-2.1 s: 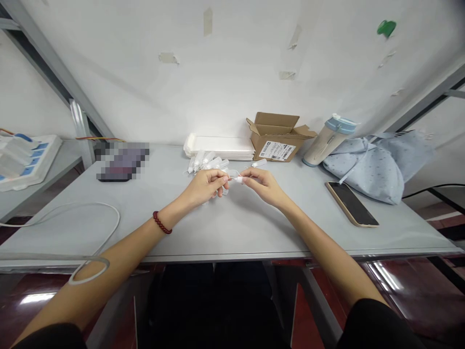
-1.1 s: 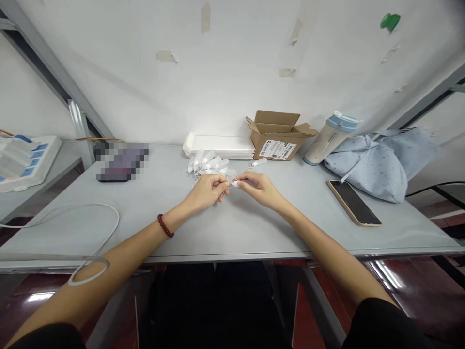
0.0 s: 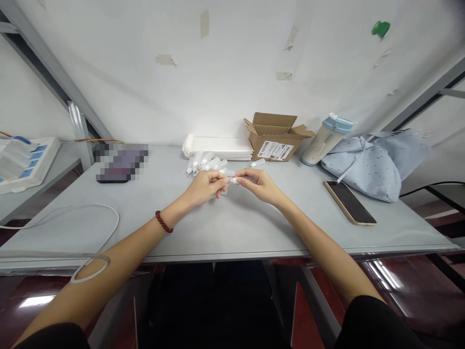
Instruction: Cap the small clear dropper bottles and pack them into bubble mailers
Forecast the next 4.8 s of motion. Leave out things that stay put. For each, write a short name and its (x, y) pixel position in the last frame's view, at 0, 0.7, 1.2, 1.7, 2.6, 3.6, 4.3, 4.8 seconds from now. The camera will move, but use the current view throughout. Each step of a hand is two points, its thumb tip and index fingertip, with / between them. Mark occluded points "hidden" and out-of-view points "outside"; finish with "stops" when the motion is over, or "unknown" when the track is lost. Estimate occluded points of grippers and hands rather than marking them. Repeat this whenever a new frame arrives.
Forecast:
small clear dropper bottle with white cap: (233, 180) (230, 184) (208, 172) hidden hidden hidden hidden hidden
small clear dropper bottle with white cap: (256, 163) (256, 163) (255, 164) (257, 168) (248, 169) (236, 177) (231, 181) (230, 181)
left hand: (230, 182)/(227, 188) (227, 184)/(224, 189) (205, 173)/(201, 177) (202, 167)/(198, 172) (215, 170)/(214, 174) (225, 175)/(223, 177) (227, 179)/(225, 183) (228, 180)/(226, 185)
right hand: (236, 179)/(234, 181) (233, 182)/(230, 183) (263, 170)/(254, 162) (263, 171)/(257, 164) (249, 172)/(246, 169) (240, 176)/(235, 179) stops

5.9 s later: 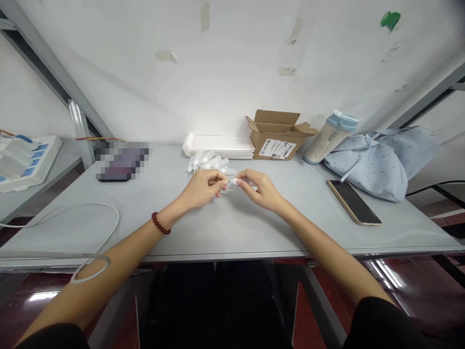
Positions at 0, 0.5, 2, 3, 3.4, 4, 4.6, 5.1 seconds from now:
small clear dropper bottle with white cap: (235, 181) (236, 181) (233, 183) (228, 172) stops
left hand: (229, 183)/(227, 187) (230, 183)/(228, 187) (230, 183)/(227, 189) (203, 160)/(201, 165) (201, 161)/(201, 164) (197, 157)/(199, 160) (196, 148)/(195, 153) (185, 153)/(185, 150)
right hand: (237, 181)/(235, 183) (239, 180)/(238, 183) (236, 181)/(234, 184) (243, 175)/(241, 170) (244, 174)/(243, 173) (243, 154)/(240, 151) (247, 143)/(243, 146) (255, 158)/(249, 161)

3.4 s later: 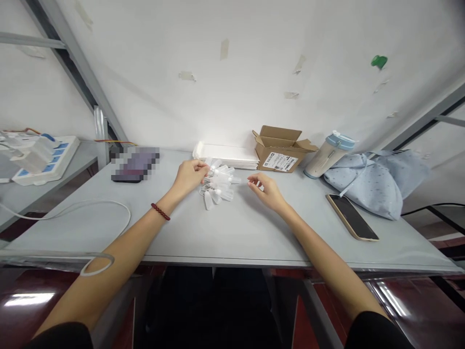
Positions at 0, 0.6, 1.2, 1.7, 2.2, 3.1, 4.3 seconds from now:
white bubble mailer: (227, 152) (223, 154) (225, 150) (227, 157) (254, 181) (270, 180) (264, 183)
small clear dropper bottle with white cap: hidden hidden hidden hidden hidden (210, 170) (227, 174)
left hand: (209, 168)/(209, 171) (206, 164)/(207, 167) (206, 156)/(205, 161) (196, 160)/(196, 157) (227, 179)/(228, 176) (208, 169)/(209, 170) (225, 177)/(230, 174)
right hand: (249, 183)/(248, 182) (247, 164)/(244, 162) (252, 154)/(248, 157) (260, 169)/(254, 171) (238, 198)/(237, 166) (257, 182)/(253, 165) (250, 186)/(247, 171)

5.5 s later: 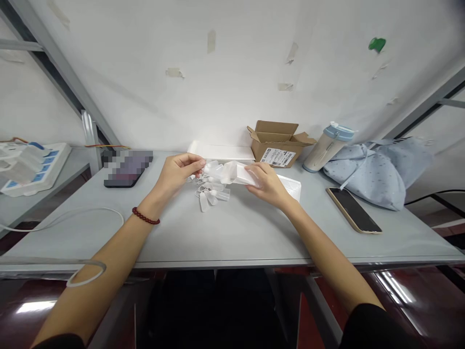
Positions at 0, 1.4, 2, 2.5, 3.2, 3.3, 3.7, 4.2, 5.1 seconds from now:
white bubble mailer: (263, 180) (262, 181) (259, 185) (258, 186) (249, 187) (248, 188) (239, 181) (242, 181) (247, 184)
small clear dropper bottle with white cap: (206, 165) (188, 162) hidden hidden hidden hidden hidden hidden hidden
left hand: (208, 164)/(205, 163) (186, 169)/(183, 172) (224, 186)/(228, 180) (223, 188)/(230, 192) (227, 191)/(221, 188) (227, 191)/(223, 187) (231, 181)/(232, 177) (232, 191)/(229, 185) (224, 173)/(225, 176)
right hand: (248, 185)/(243, 170) (248, 185)/(242, 170) (241, 191)/(233, 176) (240, 192)/(232, 177) (238, 197)/(233, 177) (236, 199)/(231, 176) (235, 189)/(232, 167) (234, 191)/(228, 171) (240, 185)/(229, 174)

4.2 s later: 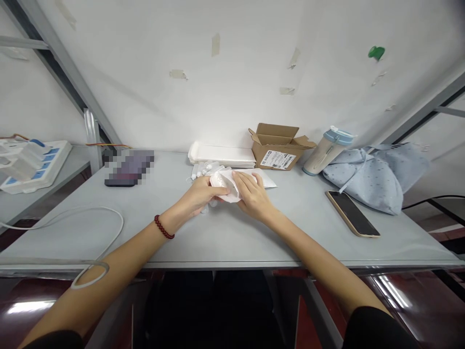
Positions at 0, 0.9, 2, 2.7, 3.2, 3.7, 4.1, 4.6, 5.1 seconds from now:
white bubble mailer: hidden hidden hidden (294, 177) (282, 178) stops
white bubble mailer: (222, 154) (222, 154) (222, 154) (222, 154) (222, 154) (225, 153) (225, 151) (227, 150) (243, 172)
left hand: (233, 193)/(230, 186) (225, 174)/(226, 177) (242, 188)/(235, 194) (249, 178)/(251, 175) (222, 158)/(223, 152) (220, 164)/(220, 158) (219, 158)/(221, 159) (213, 152)/(219, 159) (228, 176)/(234, 181)
right hand: (235, 192)/(229, 172) (241, 186)/(230, 175) (246, 177)/(261, 182) (258, 174)/(259, 168) (255, 176)/(259, 171) (255, 179)/(248, 179) (256, 180)/(254, 169) (255, 177)/(268, 172) (268, 170)/(268, 169)

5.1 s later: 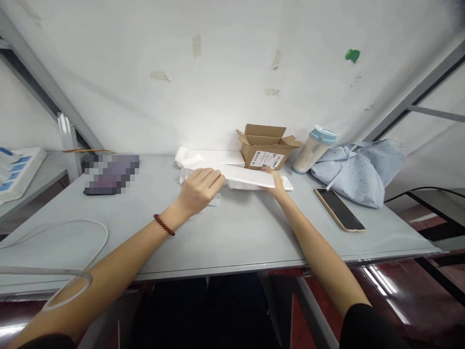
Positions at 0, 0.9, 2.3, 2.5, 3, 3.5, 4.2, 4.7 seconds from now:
white bubble mailer: (231, 174) (221, 183) (245, 193) (244, 193) (250, 190) (253, 188) (253, 188) (250, 193)
small clear dropper bottle with white cap: hidden hidden hidden hidden hidden (195, 170) (210, 172) (221, 181)
left hand: (216, 179)/(222, 183) (230, 197)/(231, 203) (222, 186)/(217, 191) (221, 186)/(213, 193) (204, 174)/(203, 180) (193, 170)/(194, 172) (206, 172)/(207, 175) (218, 185)/(225, 185)
right hand: (257, 170)/(258, 170) (231, 205)/(231, 171) (227, 203)/(224, 169) (228, 202)/(225, 169) (234, 189)/(232, 170) (234, 188)/(233, 168) (234, 188)/(233, 168) (230, 194)/(224, 172)

